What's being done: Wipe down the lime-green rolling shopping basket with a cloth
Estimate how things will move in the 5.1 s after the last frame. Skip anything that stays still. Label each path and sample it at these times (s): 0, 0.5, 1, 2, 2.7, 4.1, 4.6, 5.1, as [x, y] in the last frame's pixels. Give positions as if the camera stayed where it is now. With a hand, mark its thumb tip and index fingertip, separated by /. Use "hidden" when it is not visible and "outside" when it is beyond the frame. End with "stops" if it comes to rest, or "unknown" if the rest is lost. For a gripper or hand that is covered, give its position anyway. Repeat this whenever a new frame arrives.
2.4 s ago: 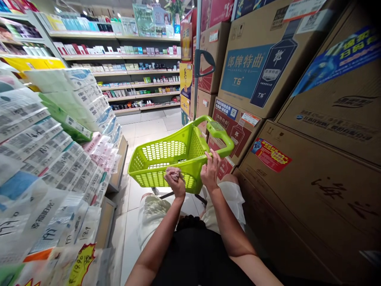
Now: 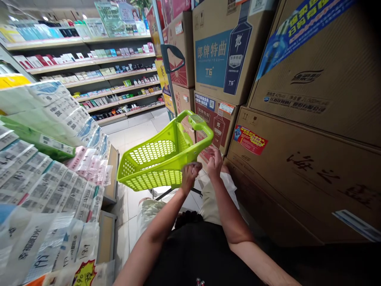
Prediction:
pale pink cloth: [193, 167] [189, 154] [181, 152] [182, 151] [159, 162] [147, 171] [158, 164] [160, 164]
left hand: [195, 170]/[198, 167] [191, 153]/[193, 148] [186, 156]/[187, 150] [186, 156]/[186, 151] [166, 163]/[166, 158] [156, 174]/[156, 165] [160, 169]/[162, 161] [161, 170]/[164, 161]
right hand: [210, 160]/[208, 149] [211, 159]/[209, 146] [217, 158]/[216, 147] [214, 158]/[212, 146] [198, 155]/[193, 144] [196, 150]/[190, 143] [194, 151]/[190, 151] [187, 145]/[184, 147]

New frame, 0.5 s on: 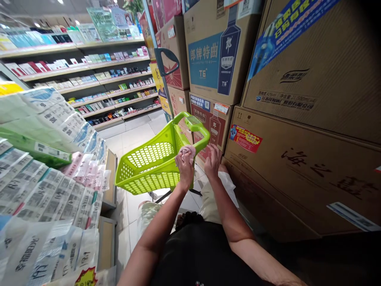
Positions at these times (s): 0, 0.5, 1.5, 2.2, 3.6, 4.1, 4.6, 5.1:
pale pink cloth: [187, 153] [179, 151] [180, 150] [157, 162] [146, 171] [156, 164] [158, 164] [151, 178]
left hand: [189, 152]/[191, 147] [184, 155]/[185, 149] [183, 155]/[183, 151] [164, 163]/[164, 158] [154, 175]/[155, 165] [158, 169]/[161, 161] [160, 170]/[162, 161] [155, 183]/[157, 176]
right hand: [209, 157]/[206, 145] [214, 156]/[213, 145] [212, 156]/[209, 144] [195, 154]/[191, 144] [193, 149]/[188, 142] [192, 150]/[188, 150] [184, 144]/[182, 147] [182, 150]/[179, 151]

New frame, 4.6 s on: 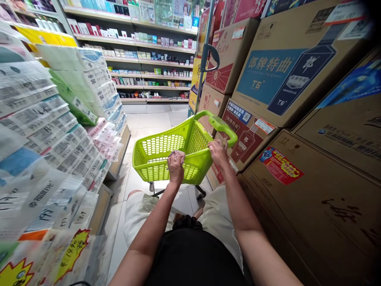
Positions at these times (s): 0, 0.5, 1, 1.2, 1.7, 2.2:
pale pink cloth: [177, 157] [166, 169] [179, 143] [191, 135] [199, 128] [205, 130]
left hand: [176, 164]/[181, 156] [168, 174]/[172, 168] [181, 149]/[183, 145] [192, 139]/[194, 134] [201, 133]/[208, 131] [199, 131]/[205, 130]
right hand: [210, 148]/[205, 149] [204, 152]/[200, 153] [201, 152]/[198, 153] [209, 152]/[207, 144] [219, 137]/[219, 128] [218, 138]/[217, 130]

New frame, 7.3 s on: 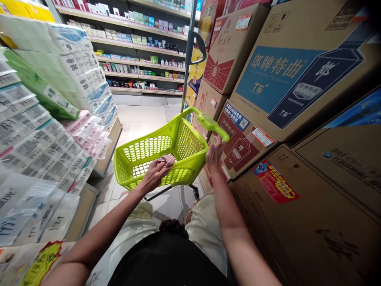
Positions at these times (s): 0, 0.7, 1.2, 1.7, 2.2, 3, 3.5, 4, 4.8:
pale pink cloth: [167, 160] [151, 174] [172, 167] [151, 170] [130, 185] [132, 188] [129, 180] [127, 175] [126, 181]
left hand: [163, 171]/[175, 166] [154, 186]/[160, 174] [176, 177]/[182, 166] [156, 181]/[157, 168] [139, 187]/[130, 178] [136, 188]/[129, 181] [136, 183]/[134, 174] [131, 176]/[130, 169] [129, 183]/[127, 181]
right hand: [213, 144]/[216, 135] [219, 144]/[219, 136] [217, 143]/[216, 136] [212, 142]/[211, 138] [189, 149]/[189, 148] [167, 161]/[166, 164] [168, 160]/[168, 164] [168, 159]/[168, 164] [170, 162]/[170, 167]

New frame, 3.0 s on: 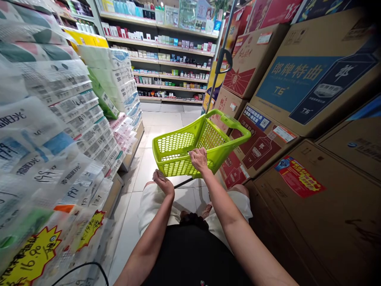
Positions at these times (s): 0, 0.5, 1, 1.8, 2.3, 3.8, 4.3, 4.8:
pale pink cloth: [159, 175] [158, 166] [156, 162] [155, 167] [154, 164] [155, 154] [159, 163] [173, 173]
left hand: [162, 175]/[156, 169] [163, 170]/[162, 162] [160, 162]/[158, 158] [158, 169]/[155, 168] [158, 162]/[156, 162] [158, 155]/[160, 153] [162, 166]/[164, 161] [173, 176]/[176, 170]
right hand: [190, 153]/[188, 156] [191, 152]/[190, 157] [191, 151]/[190, 157] [193, 154]/[192, 159] [197, 155]/[196, 160] [193, 161]/[190, 165] [188, 166]/[186, 170] [190, 166]/[188, 171]

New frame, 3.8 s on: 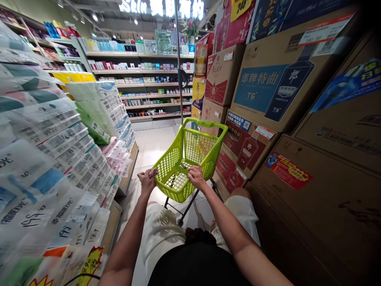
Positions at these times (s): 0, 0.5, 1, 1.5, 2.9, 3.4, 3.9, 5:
pale pink cloth: [151, 172] [156, 181] [171, 189] [167, 191] [149, 182] [153, 185] hidden [167, 170]
left hand: [154, 173]/[156, 171] [159, 184]/[161, 178] [171, 192]/[174, 185] [169, 191]/[169, 186] [152, 181]/[150, 179] [155, 184]/[153, 183] unknown
right hand: [189, 173]/[187, 177] [185, 179]/[184, 184] [188, 178]/[187, 184] [182, 185]/[182, 188] [173, 190]/[174, 193] [174, 190]/[175, 194] [179, 189]/[180, 194] [187, 185]/[187, 189]

